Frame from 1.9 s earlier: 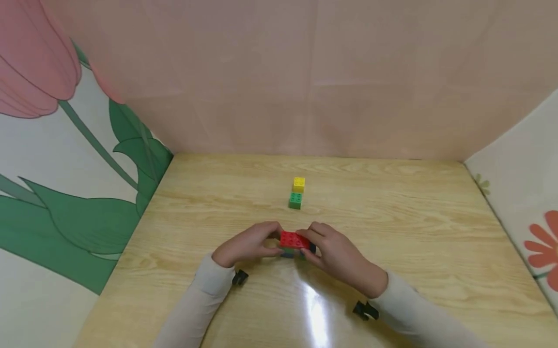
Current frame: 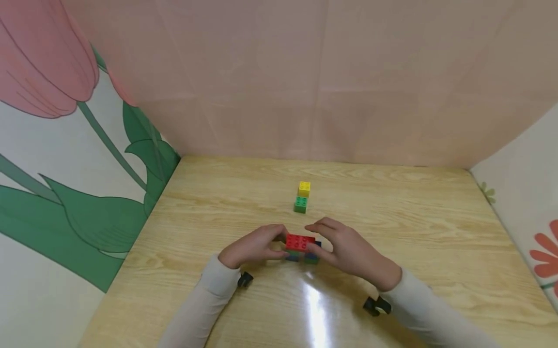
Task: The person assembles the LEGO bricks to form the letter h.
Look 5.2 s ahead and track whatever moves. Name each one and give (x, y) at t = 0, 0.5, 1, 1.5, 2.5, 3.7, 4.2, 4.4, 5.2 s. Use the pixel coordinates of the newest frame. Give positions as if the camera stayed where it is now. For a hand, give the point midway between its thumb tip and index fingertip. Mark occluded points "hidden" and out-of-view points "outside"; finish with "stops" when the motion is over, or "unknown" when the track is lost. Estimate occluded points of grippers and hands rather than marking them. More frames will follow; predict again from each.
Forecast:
green square LEGO brick: (301, 205) (301, 205) (301, 205) (301, 205) (300, 204) (302, 206) (303, 206) (301, 206) (293, 215)
right hand: (316, 238) (325, 209) (321, 203) (316, 199) (311, 203) (315, 205) (316, 205) (314, 205) (306, 216)

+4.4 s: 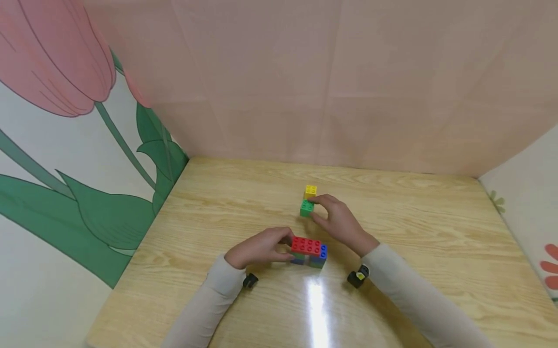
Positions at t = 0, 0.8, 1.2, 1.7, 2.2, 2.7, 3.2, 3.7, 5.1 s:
green square LEGO brick: (307, 209) (299, 217) (300, 231) (301, 238) stops
right hand: (320, 208) (312, 218) (313, 231) (315, 239) stops

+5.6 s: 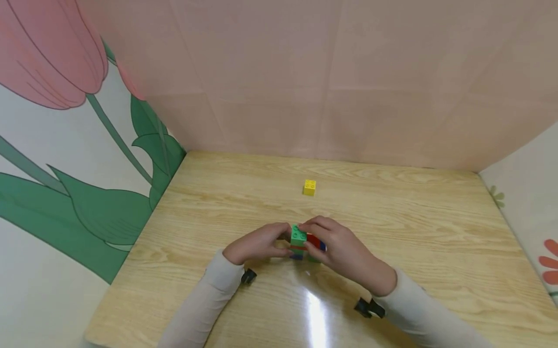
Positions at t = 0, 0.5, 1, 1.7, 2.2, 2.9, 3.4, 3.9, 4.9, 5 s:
right hand: (312, 238) (311, 238) (312, 239) (313, 239) (312, 239) (312, 240) (316, 231) (326, 202) (324, 188) (323, 188)

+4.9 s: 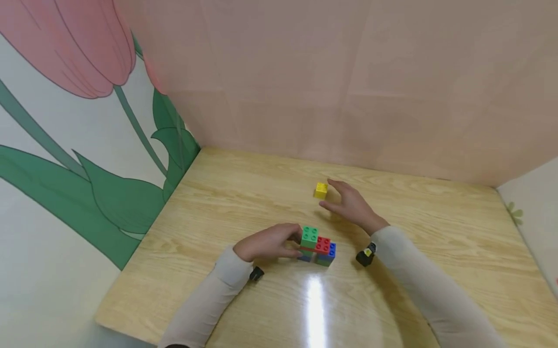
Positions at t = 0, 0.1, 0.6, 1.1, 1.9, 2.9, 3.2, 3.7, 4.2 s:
yellow square LEGO brick: (321, 190) (321, 190) (322, 190) (322, 190) (326, 198) (327, 214) (323, 224) (318, 227) (319, 228)
right hand: (335, 191) (334, 192) (336, 188) (336, 189) (340, 197) (339, 216) (336, 226) (330, 230) (329, 231)

